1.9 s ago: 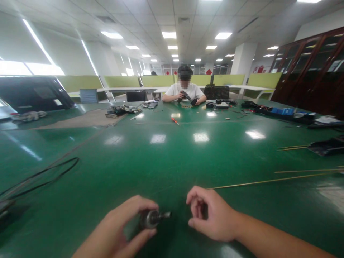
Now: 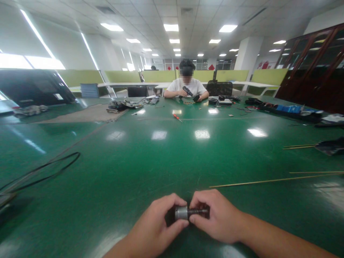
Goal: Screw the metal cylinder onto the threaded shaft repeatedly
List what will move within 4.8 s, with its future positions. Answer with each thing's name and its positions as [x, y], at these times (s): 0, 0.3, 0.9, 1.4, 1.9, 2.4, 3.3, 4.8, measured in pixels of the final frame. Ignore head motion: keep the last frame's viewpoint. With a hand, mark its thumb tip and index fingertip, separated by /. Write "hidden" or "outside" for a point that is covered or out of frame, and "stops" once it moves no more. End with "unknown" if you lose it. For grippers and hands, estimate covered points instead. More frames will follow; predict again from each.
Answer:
metal cylinder with dark threaded shaft: [189, 213] [188, 213] [188, 211] [188, 210] [188, 209] [187, 209] [187, 208] [185, 204]
left hand: [184, 222]/[186, 212] [184, 222]/[186, 212] [184, 220]/[186, 210] [184, 220]/[186, 210] [184, 217]/[186, 208] [184, 218]/[186, 208] [183, 215]/[185, 206] [180, 212]/[182, 202]
right hand: [193, 221]/[195, 218] [194, 221]/[195, 218] [195, 219]/[195, 217] [195, 218]/[195, 215] [194, 217]/[195, 214] [194, 217]/[195, 214] [194, 215]/[195, 213] [194, 210]/[196, 209]

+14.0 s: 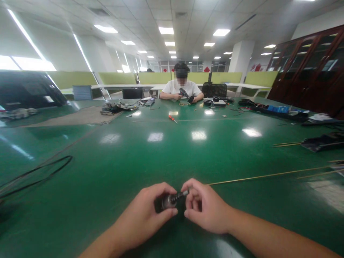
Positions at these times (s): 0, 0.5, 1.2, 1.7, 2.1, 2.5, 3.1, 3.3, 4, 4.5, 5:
right hand: [186, 218]/[181, 196] [186, 218]/[180, 200] [183, 217]/[175, 204] [182, 214]/[177, 203] [183, 212]/[177, 208] [182, 212]/[177, 209] [182, 211]/[178, 209] [183, 210]/[179, 208] [183, 209]/[181, 209] stops

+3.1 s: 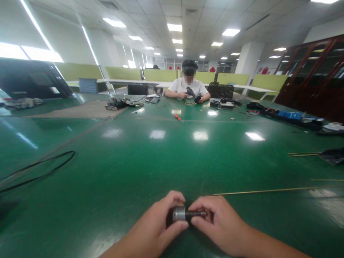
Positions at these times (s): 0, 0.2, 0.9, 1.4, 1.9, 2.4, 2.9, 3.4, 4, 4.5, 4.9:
right hand: [194, 222]/[189, 220] [194, 221]/[190, 219] [195, 220]/[192, 220] [195, 221]/[194, 221] [196, 221]/[195, 219] [196, 220]/[195, 218] [197, 221]/[195, 218] [197, 221]/[196, 218] [196, 223]/[197, 220] [196, 222]/[199, 220] [197, 221]/[200, 220]

